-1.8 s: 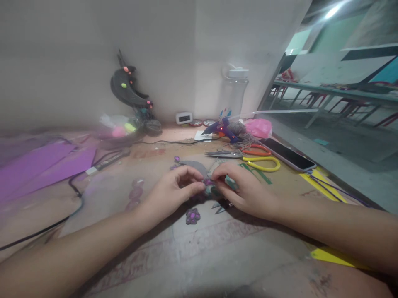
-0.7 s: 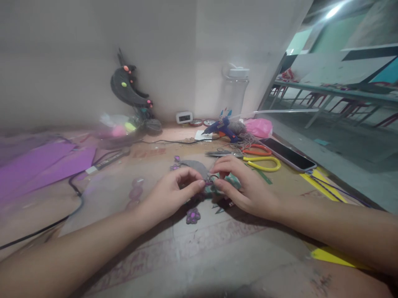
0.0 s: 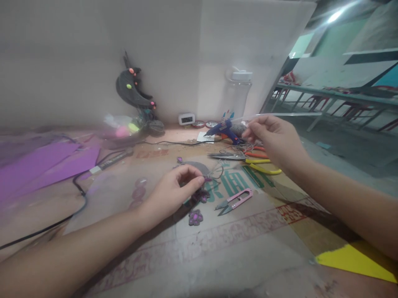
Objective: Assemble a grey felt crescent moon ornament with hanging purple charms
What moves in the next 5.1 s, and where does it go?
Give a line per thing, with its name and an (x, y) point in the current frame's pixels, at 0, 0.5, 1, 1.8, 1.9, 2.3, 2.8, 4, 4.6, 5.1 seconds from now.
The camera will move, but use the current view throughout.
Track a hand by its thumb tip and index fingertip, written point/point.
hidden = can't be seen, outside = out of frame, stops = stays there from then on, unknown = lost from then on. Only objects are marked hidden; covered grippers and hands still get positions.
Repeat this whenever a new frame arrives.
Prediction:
pink thread snips: (235, 201) (235, 201) (229, 206) (220, 176) (217, 177) (214, 178) (212, 177) (231, 173) (229, 176) (219, 181)
grey yarn strand with purple felt charms: (205, 185) (196, 176) (198, 177) (203, 182) stops
left hand: (205, 178)/(200, 183) (195, 167)/(192, 172) (197, 169)/(194, 175) (203, 175)/(198, 182) (204, 175)/(198, 182) (204, 177)/(198, 184) (205, 178)/(199, 185) (202, 175)/(200, 180) stops
right hand: (246, 124)/(248, 130) (287, 91)/(292, 110) (232, 213)/(229, 210) (221, 182)/(211, 169) (220, 185)/(210, 173) (221, 184)/(211, 174) (224, 185)/(212, 175) (228, 179)/(218, 167) (226, 181)/(215, 172) (223, 185)/(214, 179)

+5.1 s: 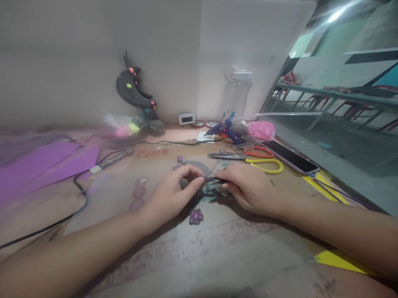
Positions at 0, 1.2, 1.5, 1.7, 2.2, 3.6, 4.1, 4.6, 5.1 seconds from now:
pink thread snips: (219, 180) (219, 180) (219, 181) (225, 180) (223, 194) (221, 184) (232, 180) (217, 209) (217, 209)
grey yarn strand with purple felt charms: (206, 181) (206, 181) (206, 182) (206, 181) (206, 182) (207, 186) (204, 182) (206, 182) (210, 188)
left hand: (203, 177)/(203, 180) (202, 177)/(202, 180) (203, 177)/(203, 180) (203, 178)/(203, 180) (204, 178)/(204, 181) (202, 183)/(206, 187) (199, 175)/(200, 178) (205, 180)/(201, 181) (206, 186)/(205, 188)
right hand: (223, 185)/(215, 179) (223, 184)/(216, 177) (222, 184)/(214, 177) (226, 185)/(217, 177) (225, 202)/(217, 188) (223, 187)/(215, 181) (229, 192)/(217, 178) (213, 191)/(216, 194) (214, 186)/(214, 190)

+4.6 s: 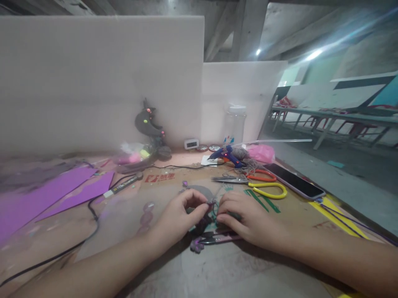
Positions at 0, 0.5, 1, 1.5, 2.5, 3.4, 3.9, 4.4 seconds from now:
left hand: (208, 205)/(205, 206) (210, 212)/(209, 213) (205, 208)/(210, 202) (207, 205)/(206, 209) (199, 206)/(207, 207) (209, 214)/(215, 205) (206, 215)/(216, 209) (210, 216)/(212, 206)
right hand: (217, 216)/(220, 220) (217, 212)/(217, 216) stops

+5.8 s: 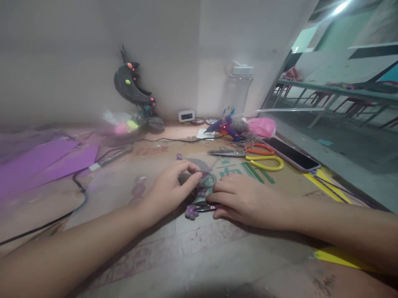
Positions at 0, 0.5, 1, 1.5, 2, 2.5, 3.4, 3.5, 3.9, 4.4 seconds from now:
pink thread snips: (210, 207) (215, 197) (218, 185) (220, 173) (216, 172) stops
right hand: (214, 216)/(213, 205) (225, 198)/(214, 196) (228, 199)/(214, 194) (225, 177)/(211, 165) (222, 176)/(211, 167) stops

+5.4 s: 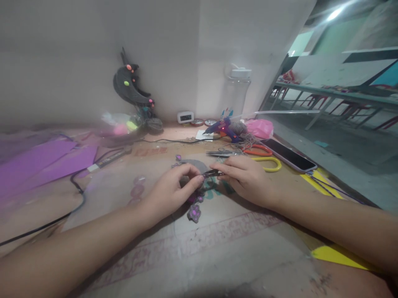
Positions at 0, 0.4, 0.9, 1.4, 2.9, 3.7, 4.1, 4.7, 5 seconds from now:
pink thread snips: (215, 173) (214, 174) (214, 175) (225, 159) (221, 158) stops
grey yarn strand with purple felt charms: (203, 182) (203, 183) (203, 183) (201, 181) (206, 183) (209, 192) (206, 187) (205, 184) (211, 193)
left hand: (202, 177)/(199, 184) (203, 177)/(200, 185) (202, 177)/(199, 185) (198, 174)/(200, 174) (203, 181)/(203, 182) (207, 190)/(207, 193) (204, 183)/(203, 184) (205, 176)/(201, 176) (216, 186)/(211, 182)
right hand: (223, 172)/(210, 168) (224, 174)/(210, 170) (223, 175)/(211, 170) (223, 160)/(217, 150) (221, 187)/(206, 182) (213, 190)/(210, 187) (225, 167)/(226, 173) (211, 190)/(203, 182) (224, 158)/(218, 165)

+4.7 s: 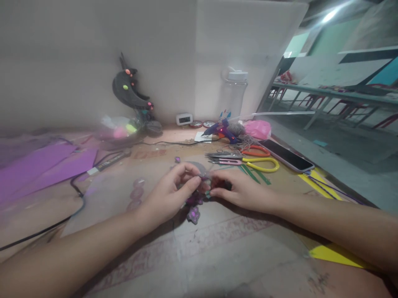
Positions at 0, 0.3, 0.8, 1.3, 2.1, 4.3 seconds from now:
grey yarn strand with purple felt charms: (204, 185) (209, 195) (229, 189) (219, 190) (200, 191) (103, 160)
grey felt crescent moon ornament: (198, 167) (198, 167) (201, 175) (201, 181) (203, 175) (203, 175)
left hand: (203, 178)/(200, 178) (214, 187)/(209, 184) (191, 174)/(190, 164) (194, 171)/(200, 166) (200, 169)/(193, 179) (70, 81)/(66, 81)
right hand: (210, 191)/(202, 184) (222, 160)/(216, 166) (230, 173)/(222, 173) (215, 167)/(201, 173) (232, 161)/(229, 156) (233, 166)/(230, 161)

